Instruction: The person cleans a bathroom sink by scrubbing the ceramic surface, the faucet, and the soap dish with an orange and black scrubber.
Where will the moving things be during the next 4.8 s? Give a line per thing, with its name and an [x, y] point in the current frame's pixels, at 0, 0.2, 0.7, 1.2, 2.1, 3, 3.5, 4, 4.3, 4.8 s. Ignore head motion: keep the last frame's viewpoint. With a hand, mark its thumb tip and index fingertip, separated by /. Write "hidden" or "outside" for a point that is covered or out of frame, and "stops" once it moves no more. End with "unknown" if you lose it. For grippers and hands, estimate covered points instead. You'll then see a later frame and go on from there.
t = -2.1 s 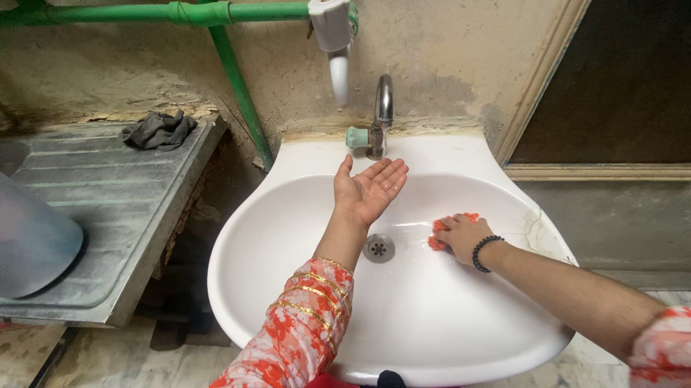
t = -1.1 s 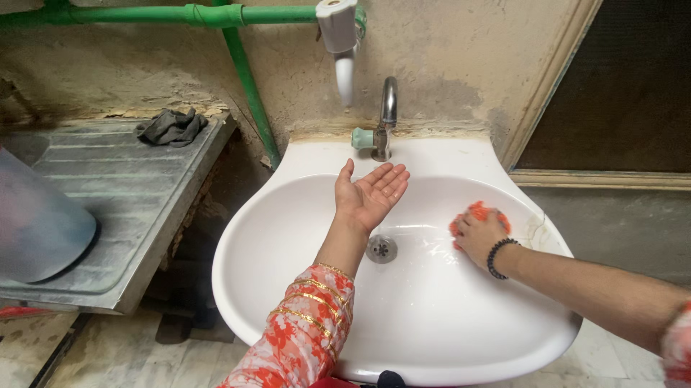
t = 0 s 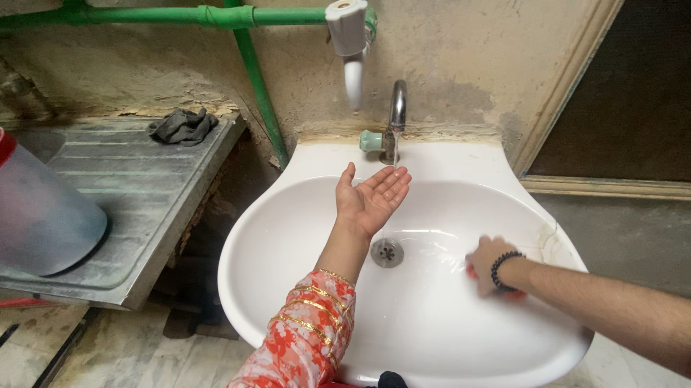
orange and black scrubber: [488, 275] [466, 308] [382, 215] [398, 222] [427, 192] [389, 81] [384, 83] [398, 90] [400, 82] [405, 95]
left hand: [351, 167]/[393, 168] [346, 166]/[388, 166] [334, 167]/[346, 165] [400, 137]/[409, 134] [356, 158]/[363, 163] [392, 161]/[400, 163] [384, 162]/[392, 164] [376, 160]/[385, 161] [369, 164]/[379, 165] [353, 168]/[362, 169]
right hand: [486, 289]/[478, 271] [449, 313]/[443, 297] [366, 205]/[366, 193] [384, 213]/[387, 201] [420, 174]/[416, 171] [381, 107]/[386, 85] [377, 119]/[384, 95] [375, 90]/[387, 91] [376, 79]/[389, 84] [384, 84]/[395, 91]

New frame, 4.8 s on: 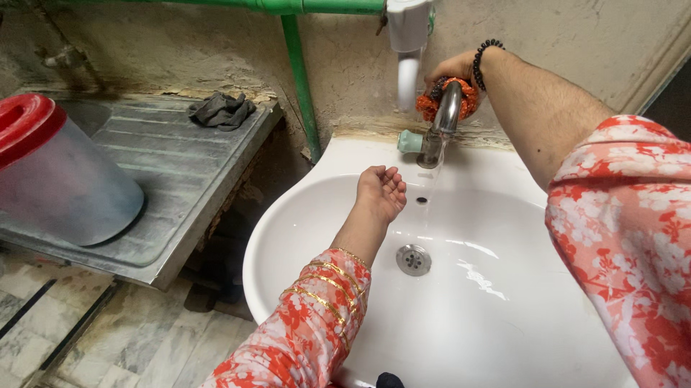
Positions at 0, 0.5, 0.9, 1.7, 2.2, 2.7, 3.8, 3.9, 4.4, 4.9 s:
orange and black scrubber: [448, 98] [450, 90] [426, 91] [427, 92] [443, 82] [441, 141] [398, 160] [386, 132] [386, 142] [419, 215]
left hand: [384, 169]/[392, 171] [391, 174]/[400, 176] [408, 173]/[419, 175] [411, 174]/[421, 175] [411, 163]/[437, 163] [400, 173]/[418, 171] [375, 208]/[381, 209] [371, 206]/[377, 207] [354, 208]/[361, 207] [369, 210]/[376, 210]
right hand: [426, 85]/[437, 93] [428, 86]/[437, 89] [419, 122]/[430, 105] [420, 127]/[432, 99] [419, 73]/[425, 80] [454, 109]/[436, 119] [393, 168]/[396, 151] [388, 148]/[380, 122] [396, 160]/[390, 141] [401, 214]/[401, 198]

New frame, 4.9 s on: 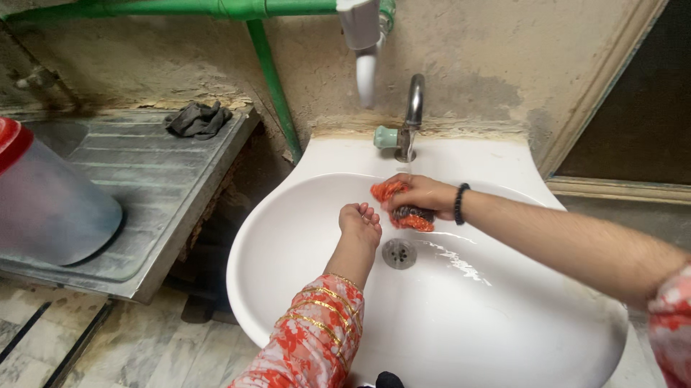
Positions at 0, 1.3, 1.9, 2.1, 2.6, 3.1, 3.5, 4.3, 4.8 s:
orange and black scrubber: [404, 208] [424, 187] [431, 183] [433, 180] [437, 170] [456, 191] [513, 213] [560, 206] [577, 212]
left hand: [357, 207]/[364, 206] [389, 187]/[403, 180] [397, 183]/[412, 178] [400, 185]/[413, 182] [406, 164]/[419, 156] [395, 170]/[408, 171] [364, 182]/[378, 192] [357, 144]/[369, 147] [367, 169]/[383, 187]
right hand: [385, 209]/[385, 193] [438, 158]/[415, 167] [448, 155]/[427, 162] [451, 152]/[426, 156] [450, 140]/[423, 148] [449, 160]/[433, 171] [497, 188]/[487, 201] [557, 179]/[536, 195] [577, 184]/[547, 197]

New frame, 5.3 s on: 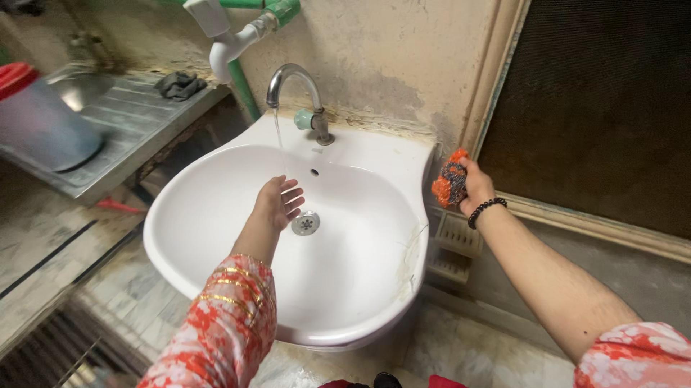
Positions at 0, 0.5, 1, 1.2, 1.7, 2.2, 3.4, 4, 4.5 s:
orange and black scrubber: [450, 182] [418, 188] [413, 234] [408, 215] [416, 224] [420, 234] [410, 291] [413, 281] [367, 322]
left hand: [281, 179]/[297, 183] [277, 211]/[303, 192] [324, 231]/[346, 203] [324, 232]/[346, 204] [321, 235]/[343, 207] [321, 243]/[344, 213] [267, 281]/[301, 255] [260, 298]/[294, 268] [240, 306]/[272, 272]
right hand: [464, 158]/[456, 163] [423, 166]/[411, 175] [419, 210]/[408, 217] [409, 188]/[401, 196] [417, 200]/[409, 210] [420, 207]/[412, 215] [434, 264]/[415, 265] [433, 254]/[414, 256] [395, 312]/[369, 299]

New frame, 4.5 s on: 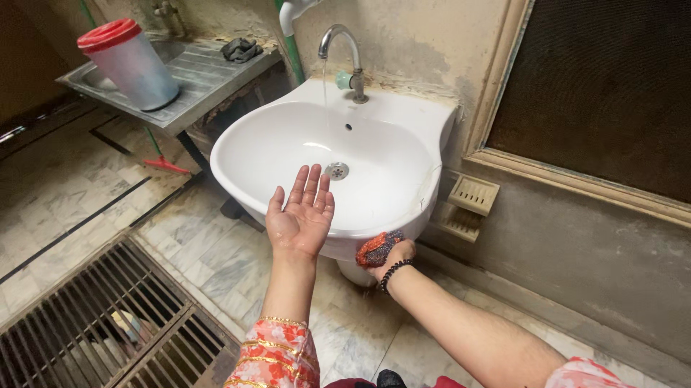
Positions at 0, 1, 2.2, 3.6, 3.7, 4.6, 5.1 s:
orange and black scrubber: [378, 248] [365, 249] [368, 245] [313, 240] [311, 246] [286, 232] [283, 225]
left hand: [282, 187]/[306, 168] [229, 204]/[258, 183] [153, 223]/[183, 203] [171, 173]/[161, 191] [168, 169]/[156, 187] [127, 155]/[116, 173] [127, 157]/[118, 174]
right hand: [402, 240]/[381, 231] [388, 248]/[370, 235] [385, 227]/[375, 232] [335, 252]/[328, 235] [337, 248]/[326, 234] [302, 232]/[296, 218] [295, 227]/[297, 211]

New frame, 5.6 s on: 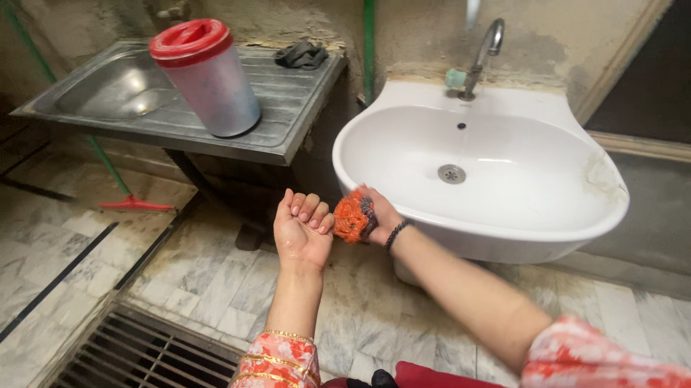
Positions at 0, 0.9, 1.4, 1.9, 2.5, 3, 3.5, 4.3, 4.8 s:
orange and black scrubber: [354, 217] [367, 212] [393, 224] [353, 196] [328, 167] [368, 201] [468, 158] [471, 171] [461, 167]
left hand: [289, 189]/[295, 213] [254, 188]/[266, 209] [247, 187]/[261, 207] [224, 151]/[237, 171] [230, 112]/[238, 131] [288, 93]/[288, 112] [346, 93]/[345, 109] [474, 97]/[482, 101] [479, 92]/[472, 104]
right hand: [368, 184]/[356, 191] [394, 230]/[383, 220] [431, 250]/[412, 247] [378, 219]/[368, 215] [335, 172]/[334, 167] [379, 221]/[364, 211] [472, 138]/[465, 135] [457, 156]/[460, 163] [455, 143]/[452, 144]

